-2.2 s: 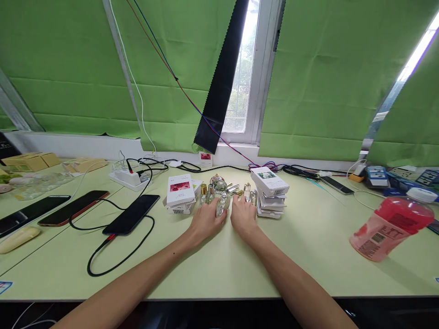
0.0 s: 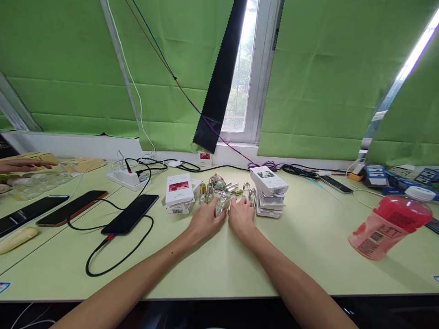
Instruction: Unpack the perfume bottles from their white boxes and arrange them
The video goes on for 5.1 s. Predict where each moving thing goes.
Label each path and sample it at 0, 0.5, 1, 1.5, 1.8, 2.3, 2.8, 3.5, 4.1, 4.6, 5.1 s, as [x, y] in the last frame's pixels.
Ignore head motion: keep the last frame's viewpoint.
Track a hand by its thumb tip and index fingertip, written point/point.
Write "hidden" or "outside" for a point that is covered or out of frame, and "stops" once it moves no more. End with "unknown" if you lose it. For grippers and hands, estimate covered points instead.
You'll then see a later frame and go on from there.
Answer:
right hand: [234, 211]/[236, 202] [234, 212]/[236, 200] [233, 210]/[235, 199] [232, 212]/[235, 200] [235, 212]/[234, 201] [236, 211]/[233, 205] [236, 211]/[232, 206] [238, 207]/[229, 200] [235, 204]/[225, 199] [233, 202]/[222, 197] [228, 194]/[220, 194]

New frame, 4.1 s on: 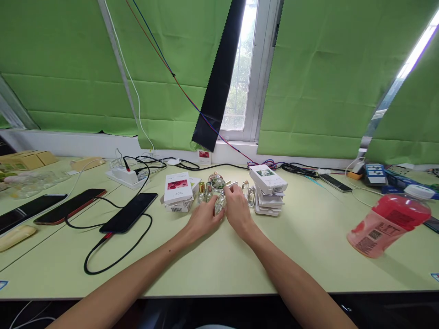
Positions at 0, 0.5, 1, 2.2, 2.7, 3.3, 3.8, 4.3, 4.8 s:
right hand: [233, 202]/[223, 197] [231, 200]/[220, 196] [227, 192]/[219, 193] stops

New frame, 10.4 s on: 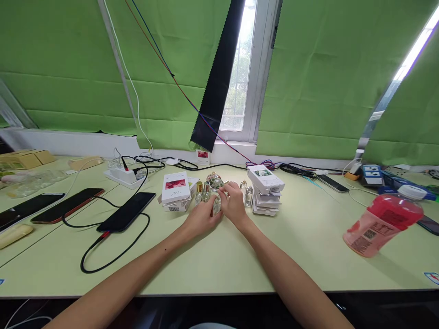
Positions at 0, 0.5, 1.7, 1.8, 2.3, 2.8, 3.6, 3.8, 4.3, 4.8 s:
right hand: [221, 190]/[220, 196] [221, 191]/[219, 197] [221, 190]/[220, 196] [220, 190]/[219, 196] [220, 191]/[219, 192] [219, 191]/[220, 190] [219, 194]/[220, 186] [219, 194]/[220, 187] [220, 187]/[223, 185] [234, 194]/[227, 183]

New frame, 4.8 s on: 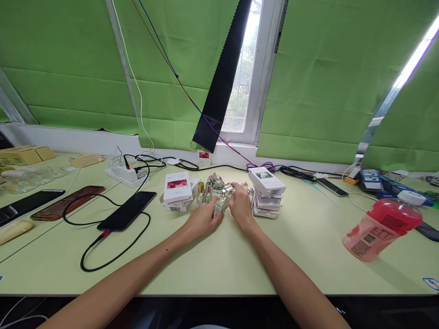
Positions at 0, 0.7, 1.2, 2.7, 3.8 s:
left hand: [223, 214]/[220, 206] [223, 212]/[219, 196] stops
right hand: [236, 195]/[228, 184] [233, 204]/[226, 188] [231, 205]/[225, 188] [230, 204]/[226, 194] [231, 203]/[226, 198]

